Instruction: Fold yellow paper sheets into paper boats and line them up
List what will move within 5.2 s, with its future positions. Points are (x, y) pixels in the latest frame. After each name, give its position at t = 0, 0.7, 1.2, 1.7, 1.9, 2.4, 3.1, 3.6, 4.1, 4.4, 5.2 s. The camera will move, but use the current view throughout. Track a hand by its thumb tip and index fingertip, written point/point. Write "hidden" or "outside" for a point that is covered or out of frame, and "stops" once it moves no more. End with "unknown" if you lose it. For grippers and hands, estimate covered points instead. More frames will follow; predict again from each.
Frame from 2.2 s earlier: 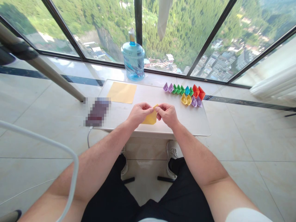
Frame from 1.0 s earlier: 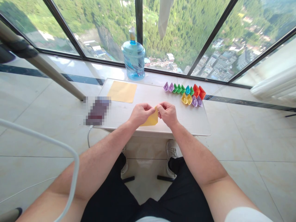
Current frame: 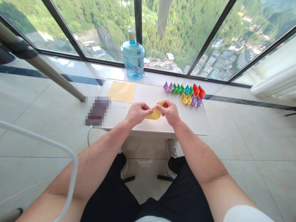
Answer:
folded yellow paper: (156, 113) (156, 111) (153, 111) (154, 113) (152, 112) (152, 110) (151, 114) (147, 108) (147, 106) (152, 106) (156, 107)
left hand: (155, 111)/(150, 112) (155, 109)/(152, 110) (150, 109)/(149, 112) (152, 110)/(151, 112) (151, 108)/(150, 108) (151, 105)/(148, 104) (155, 108)/(151, 109) (143, 98)/(141, 102) (139, 98)/(137, 100) (145, 103)/(145, 103) (153, 104)/(151, 107)
right hand: (156, 105)/(158, 106) (157, 105)/(159, 107) (158, 105)/(159, 101) (155, 110)/(155, 113) (156, 109)/(156, 111) (157, 108)/(156, 110) (153, 110)/(154, 114) (158, 109)/(158, 112) (160, 106)/(162, 109) (163, 102)/(164, 106) (159, 106)/(159, 109)

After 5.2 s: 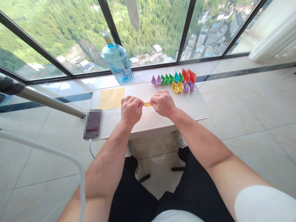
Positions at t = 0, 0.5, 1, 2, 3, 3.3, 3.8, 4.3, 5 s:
folded yellow paper: (148, 105) (148, 102) (147, 103) (147, 105) (147, 105) (148, 102) (142, 98) stops
left hand: (143, 103)/(143, 106) (131, 101)/(132, 103) (142, 102)/(143, 106) (143, 103)/(144, 107) (144, 105)/(145, 108) (142, 104)/(144, 107) (140, 99)/(140, 101) (145, 100)/(141, 100) (145, 99)/(143, 100)
right hand: (150, 102)/(151, 106) (153, 100)/(154, 104) (150, 101)/(152, 104) (149, 102)/(152, 106) (148, 104)/(151, 107) (152, 98)/(152, 101) (146, 102)/(145, 100) (143, 105)/(143, 100) (142, 103)/(144, 99)

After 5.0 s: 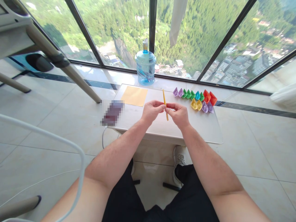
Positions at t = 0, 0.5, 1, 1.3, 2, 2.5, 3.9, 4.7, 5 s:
folded yellow paper: (165, 104) (165, 106) (166, 105) (168, 103) (169, 113) (168, 114) (161, 105) (165, 110) (165, 110)
left hand: (167, 106)/(164, 105) (167, 108)/(167, 102) (167, 109)/(163, 97) (169, 111)/(168, 100) (168, 104)/(167, 108) (170, 108)/(169, 108) (162, 102)/(155, 97) (167, 111)/(164, 105) (167, 111)/(164, 105)
right hand: (164, 108)/(165, 105) (164, 109)/(165, 103) (165, 109)/(165, 101) (167, 110)/(167, 101) (168, 108)/(167, 107) (167, 110)/(164, 107) (165, 107)/(168, 103) (170, 107)/(167, 102) (170, 107)/(167, 102)

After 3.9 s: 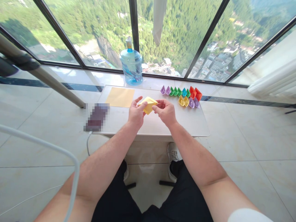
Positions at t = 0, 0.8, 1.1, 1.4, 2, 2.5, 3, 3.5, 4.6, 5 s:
folded yellow paper: (148, 105) (152, 110) (152, 110) (152, 110) (153, 110) (154, 111) (154, 111) (154, 114) (151, 113) (151, 111)
left hand: (148, 102)/(142, 97) (155, 110)/(152, 104) (154, 110)/(152, 104) (155, 110)/(152, 104) (154, 110)/(151, 104) (154, 105)/(151, 106) (155, 107)/(151, 107) (155, 107)/(151, 109) (153, 106)/(150, 105) (153, 106)/(149, 105)
right hand: (152, 106)/(155, 103) (157, 106)/(154, 102) (157, 106)/(154, 102) (156, 106)/(154, 101) (157, 104)/(155, 102) (156, 105)/(154, 105) (156, 105)/(156, 108) (155, 106)/(155, 108) (154, 109)/(155, 110) (153, 107)/(153, 107)

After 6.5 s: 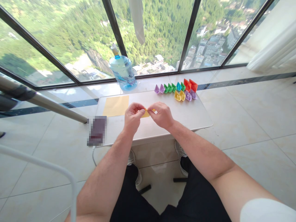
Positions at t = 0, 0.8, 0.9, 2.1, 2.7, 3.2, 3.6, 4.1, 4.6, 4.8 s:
folded yellow paper: (146, 113) (147, 116) (147, 116) (149, 116) (149, 117) (149, 118) (144, 113) (144, 112) (150, 114) (153, 115)
left hand: (145, 110)/(143, 109) (148, 110)/(146, 110) (149, 110)/(146, 110) (148, 109)/(145, 108) (148, 108)/(146, 109) (148, 110)/(146, 112) (140, 107)/(140, 108) (139, 107)/(139, 108) (146, 108)/(144, 110) (147, 111)/(146, 112)

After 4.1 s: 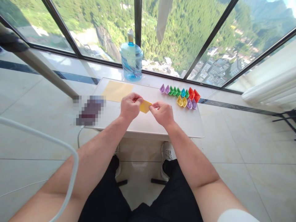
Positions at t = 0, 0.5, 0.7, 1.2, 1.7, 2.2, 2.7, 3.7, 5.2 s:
folded yellow paper: (145, 106) (151, 110) (154, 112) (154, 118) (150, 97) (148, 96) (151, 98) (144, 101) (152, 115)
left hand: (142, 100)/(142, 101) (149, 103)/(147, 105) (149, 106)/(148, 107) (148, 115)/(147, 116) (146, 105)/(145, 106) (146, 103)/(143, 105) (151, 104)/(146, 108) (148, 100)/(145, 98) (159, 115)/(156, 115)
right hand: (150, 107)/(151, 108) (150, 105)/(153, 105) (152, 108)/(154, 107) (152, 113)/(152, 111) (151, 104)/(156, 94) (151, 103)/(156, 91) (151, 101)/(153, 105) (150, 101)/(150, 103) (149, 106)/(149, 109)

